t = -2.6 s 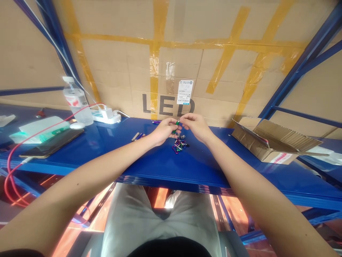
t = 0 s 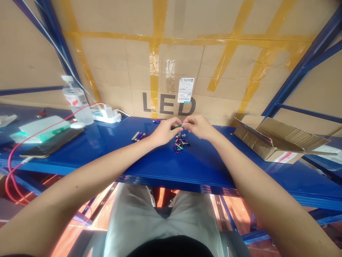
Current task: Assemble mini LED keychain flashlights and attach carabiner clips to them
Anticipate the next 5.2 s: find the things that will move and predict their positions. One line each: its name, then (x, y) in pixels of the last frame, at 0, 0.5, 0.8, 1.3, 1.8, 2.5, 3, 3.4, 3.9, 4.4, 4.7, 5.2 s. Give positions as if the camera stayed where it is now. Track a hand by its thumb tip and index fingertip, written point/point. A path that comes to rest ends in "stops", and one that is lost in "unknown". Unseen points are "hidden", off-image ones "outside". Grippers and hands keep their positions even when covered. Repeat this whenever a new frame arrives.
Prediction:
left hand: (182, 129)/(182, 128) (183, 125)/(182, 127) (182, 129)/(181, 128) (182, 128)/(180, 127) (182, 127)/(179, 127) (183, 125)/(177, 128) (180, 131)/(177, 133) (181, 126)/(176, 127) (179, 129)/(178, 131) (177, 127)/(177, 129) (167, 116)/(170, 115) (168, 121)/(171, 122)
right hand: (180, 125)/(185, 129) (183, 125)/(183, 127) (183, 125)/(183, 127) (182, 122)/(182, 122) (183, 125)/(182, 128) (184, 124)/(181, 127) (180, 131)/(185, 131) (181, 125)/(180, 124) (178, 127)/(185, 130) (179, 125)/(182, 127) (182, 145)/(180, 144) (180, 140)/(179, 144)

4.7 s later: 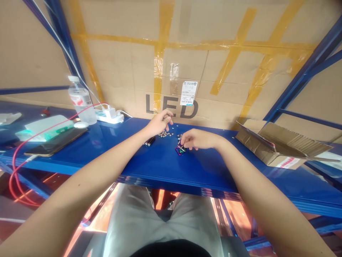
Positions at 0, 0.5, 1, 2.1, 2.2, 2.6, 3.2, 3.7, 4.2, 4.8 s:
green mini flashlight: (179, 130) (177, 132) (176, 134) (172, 128) (172, 128) (170, 130) (171, 130) (170, 132) (172, 125) (173, 123)
green carabiner clip: (182, 150) (178, 145) (181, 136) (185, 127) (185, 127) (187, 127) (182, 126) (183, 130) (183, 128) (183, 125)
left hand: (169, 117)/(173, 117) (170, 123)/(173, 124) (183, 141)/(183, 134) (173, 126)/(178, 124) (173, 127)/(178, 124) (174, 127)/(178, 122) (181, 129)/(177, 128) (182, 132)/(179, 132) (182, 129)/(180, 131) (181, 126)/(181, 126)
right hand: (184, 147)/(182, 146) (183, 142)/(181, 146) (185, 138)/(183, 140) (185, 130)/(183, 128) (186, 131)/(182, 128) (187, 129)/(186, 128) (181, 127)/(181, 129) (182, 128)/(181, 130) (182, 131)/(180, 131) (179, 123)/(183, 127)

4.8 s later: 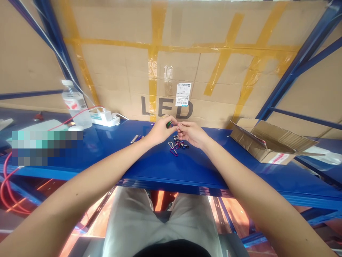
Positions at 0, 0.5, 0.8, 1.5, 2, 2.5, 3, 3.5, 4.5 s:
green mini flashlight: (169, 124) (170, 125) (171, 125) (173, 126) (174, 128) (176, 129) (174, 126) (169, 130) (174, 125)
right hand: (175, 125)/(178, 128) (176, 131)/(175, 132) (178, 133)/(177, 133) (181, 126)/(181, 131) (180, 126)/(180, 128) (182, 128)/(183, 126) (180, 126)/(182, 125) (174, 129)/(176, 129) (176, 129)/(177, 132)

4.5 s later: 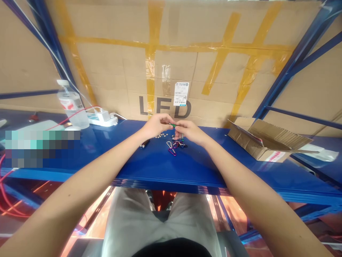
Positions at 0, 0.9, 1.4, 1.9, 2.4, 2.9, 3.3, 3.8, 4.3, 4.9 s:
left hand: (175, 127)/(175, 124) (158, 109)/(174, 118) (158, 109)/(174, 117) (157, 108)/(174, 118) (157, 108)/(174, 118) (157, 109)/(174, 118) (157, 109)/(174, 118) (156, 108)/(174, 117) (156, 108)/(174, 118) (170, 119)/(173, 123)
right hand: (174, 129)/(175, 132) (172, 133)/(166, 134) (171, 134)/(167, 134) (171, 133)/(167, 135) (171, 133)/(166, 134) (171, 133)/(163, 128) (171, 133)/(164, 127) (171, 131)/(167, 130) (170, 132)/(167, 134) (173, 130)/(170, 131)

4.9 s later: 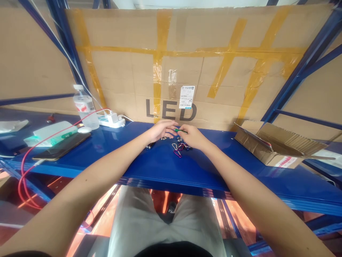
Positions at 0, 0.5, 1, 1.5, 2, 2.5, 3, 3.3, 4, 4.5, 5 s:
green mini flashlight: (177, 130) (174, 125) (161, 124) (163, 127) (162, 129) (162, 129) (163, 129) (164, 129) (163, 129) (162, 128) (166, 129)
green carabiner clip: hidden (181, 127) (169, 125) (170, 128) stops
left hand: (176, 121)/(179, 126) (170, 126)/(170, 129) (158, 127)/(158, 127) (161, 130)/(162, 129) (160, 131)/(162, 130) (160, 131)/(161, 130) (164, 131)/(164, 131) (164, 131)/(163, 130) (163, 130)/(162, 130) (163, 129)/(162, 128) (152, 131)/(153, 132)
right hand: (179, 132)/(176, 133) (181, 128)/(178, 128) (170, 126)/(169, 127) (173, 130)/(169, 129) (170, 128)/(165, 128) (172, 128)/(167, 128) (171, 127)/(169, 129) (172, 128)/(168, 129) (161, 129)/(168, 129) (173, 129)/(173, 129) (187, 132)/(183, 133)

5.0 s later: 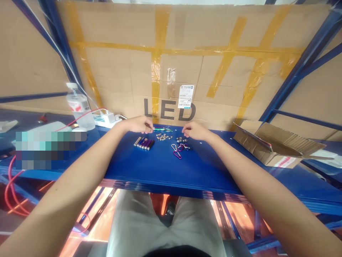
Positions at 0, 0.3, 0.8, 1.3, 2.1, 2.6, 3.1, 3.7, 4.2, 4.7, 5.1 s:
black mini flashlight body: (151, 144) (151, 144) (151, 144) (178, 130) (177, 131) (174, 130) (174, 129) (176, 130) (176, 130) (176, 133) (169, 138)
left hand: (151, 132)/(152, 133) (159, 142)/(155, 140) (165, 142)/(165, 142) (167, 129)/(165, 131) (157, 140)/(161, 139) (170, 130)/(171, 130) (171, 129)/(172, 127) (171, 129)/(176, 129) (173, 132)/(173, 132) (166, 134)/(168, 135) (165, 144)/(167, 144)
right hand: (186, 132)/(182, 134) (180, 132)/(177, 136) (181, 130)/(179, 132) (176, 134)/(175, 131) (175, 136)/(173, 132) (171, 134)/(170, 133) (173, 133)/(171, 131) (174, 133)/(172, 130) (173, 134)/(172, 130) (177, 134)/(171, 136) (175, 138)/(169, 143)

